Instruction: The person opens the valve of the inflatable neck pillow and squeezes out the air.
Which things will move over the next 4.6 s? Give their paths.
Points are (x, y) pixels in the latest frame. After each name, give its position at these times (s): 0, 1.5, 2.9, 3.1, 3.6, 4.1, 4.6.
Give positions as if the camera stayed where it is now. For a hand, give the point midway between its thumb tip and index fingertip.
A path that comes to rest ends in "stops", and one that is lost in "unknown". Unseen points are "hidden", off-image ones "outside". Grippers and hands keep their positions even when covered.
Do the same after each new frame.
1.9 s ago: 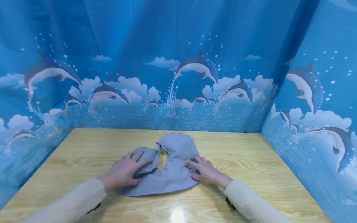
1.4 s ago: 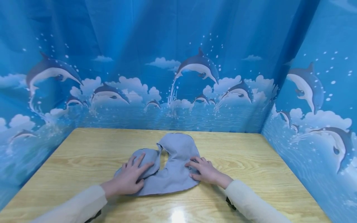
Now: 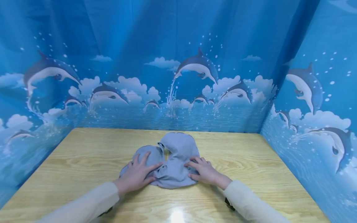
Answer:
left hand: (160, 170) (154, 167) (169, 159) (169, 159) (172, 165) (175, 168) (174, 164)

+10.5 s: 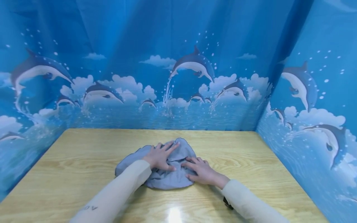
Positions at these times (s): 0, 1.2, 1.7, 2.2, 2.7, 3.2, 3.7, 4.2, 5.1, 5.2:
left hand: (178, 156) (178, 158) (177, 161) (172, 160) (165, 160) stops

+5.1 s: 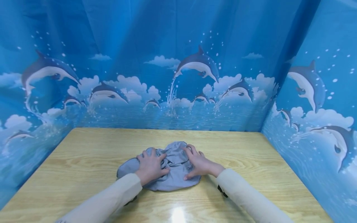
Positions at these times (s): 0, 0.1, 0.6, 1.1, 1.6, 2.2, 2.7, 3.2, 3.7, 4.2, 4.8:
left hand: (167, 162) (167, 162) (167, 161) (167, 162) (167, 162) (166, 162) (156, 169) (157, 169) (159, 167) (169, 170) (168, 170)

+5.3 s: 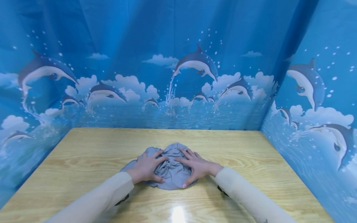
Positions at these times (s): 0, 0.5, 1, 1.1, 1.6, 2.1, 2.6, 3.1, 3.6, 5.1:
left hand: (167, 169) (168, 169) (171, 161) (171, 161) (172, 162) (173, 165) (173, 168) (173, 168) (173, 168) (171, 177)

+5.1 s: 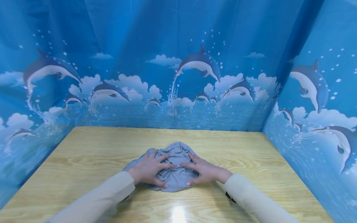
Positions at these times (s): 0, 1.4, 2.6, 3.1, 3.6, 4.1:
left hand: (173, 176) (161, 172) (161, 172) (160, 166) (158, 162) (154, 158)

